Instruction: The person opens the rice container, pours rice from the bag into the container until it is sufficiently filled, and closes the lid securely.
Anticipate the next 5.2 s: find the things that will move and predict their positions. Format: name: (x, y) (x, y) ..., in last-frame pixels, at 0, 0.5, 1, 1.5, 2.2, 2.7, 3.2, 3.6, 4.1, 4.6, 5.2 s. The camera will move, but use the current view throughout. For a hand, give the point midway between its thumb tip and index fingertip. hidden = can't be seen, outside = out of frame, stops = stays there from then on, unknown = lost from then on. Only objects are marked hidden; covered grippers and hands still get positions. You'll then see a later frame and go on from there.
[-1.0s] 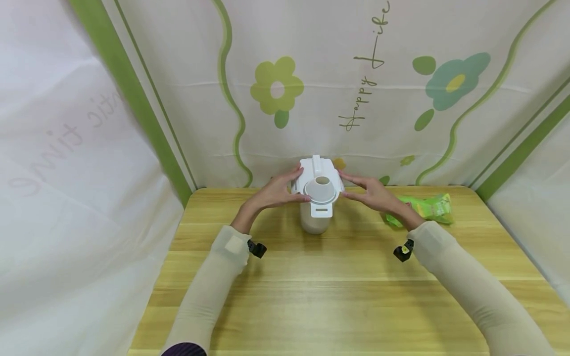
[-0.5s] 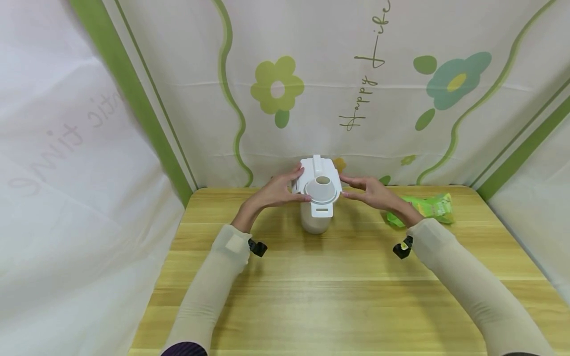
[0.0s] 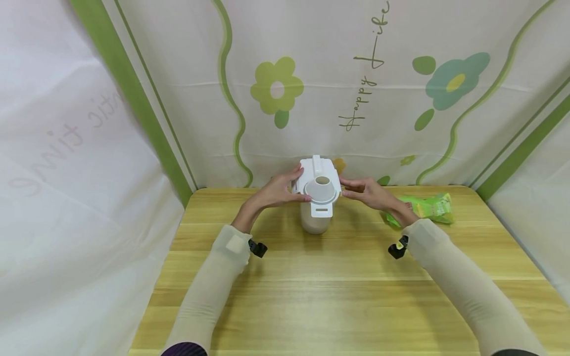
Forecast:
left hand: (307, 183) (307, 183) (307, 183) (307, 183) (310, 181) (318, 184) (318, 185) (314, 186) (304, 186) (294, 181) (294, 180)
right hand: (342, 187) (340, 188) (339, 189) (338, 188) (338, 166) (322, 160) (320, 162) (324, 163) (331, 171) (345, 181) (343, 175)

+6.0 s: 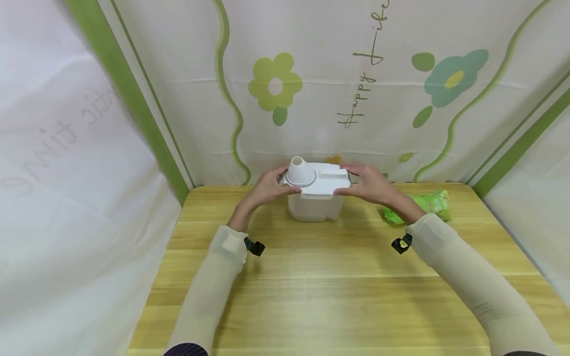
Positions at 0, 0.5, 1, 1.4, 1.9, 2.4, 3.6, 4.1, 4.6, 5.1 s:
right hand: (338, 180) (339, 181) (342, 181) (349, 183) (349, 183) (350, 185) (336, 180) (336, 182) (343, 190) (336, 194)

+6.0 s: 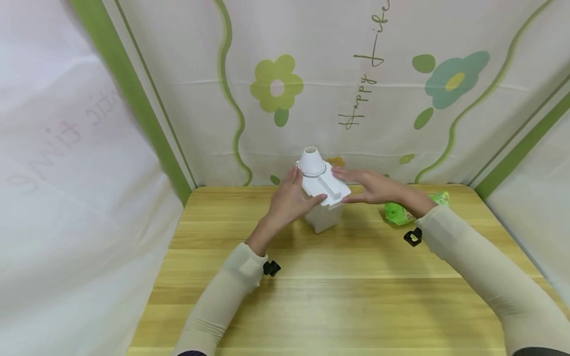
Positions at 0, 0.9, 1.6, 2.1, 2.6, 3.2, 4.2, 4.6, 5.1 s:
right hand: (339, 188) (325, 191) (329, 191) (335, 185) (340, 180) (337, 181) stops

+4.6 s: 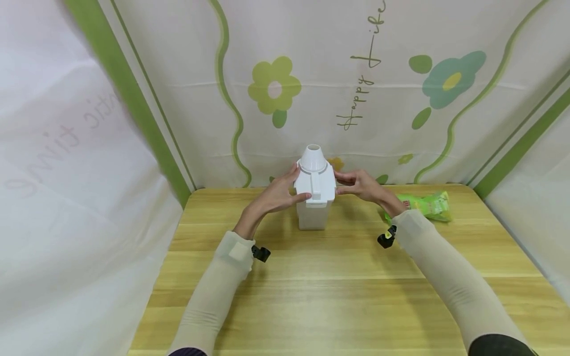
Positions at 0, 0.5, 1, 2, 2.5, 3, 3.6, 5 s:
right hand: (334, 183) (334, 183) (333, 184) (333, 181) (328, 159) (311, 158) (319, 158) (340, 176)

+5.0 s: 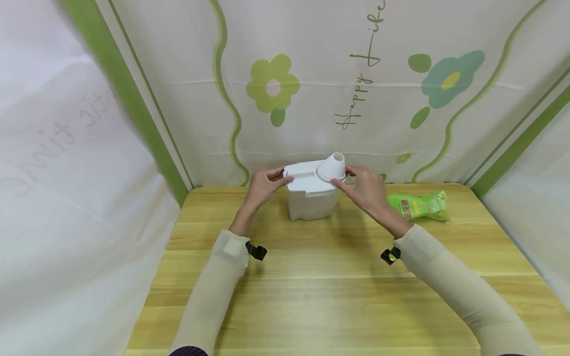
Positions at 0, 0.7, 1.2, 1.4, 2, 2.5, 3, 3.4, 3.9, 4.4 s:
left hand: (289, 172) (297, 177) (296, 176) (296, 176) (301, 177) stops

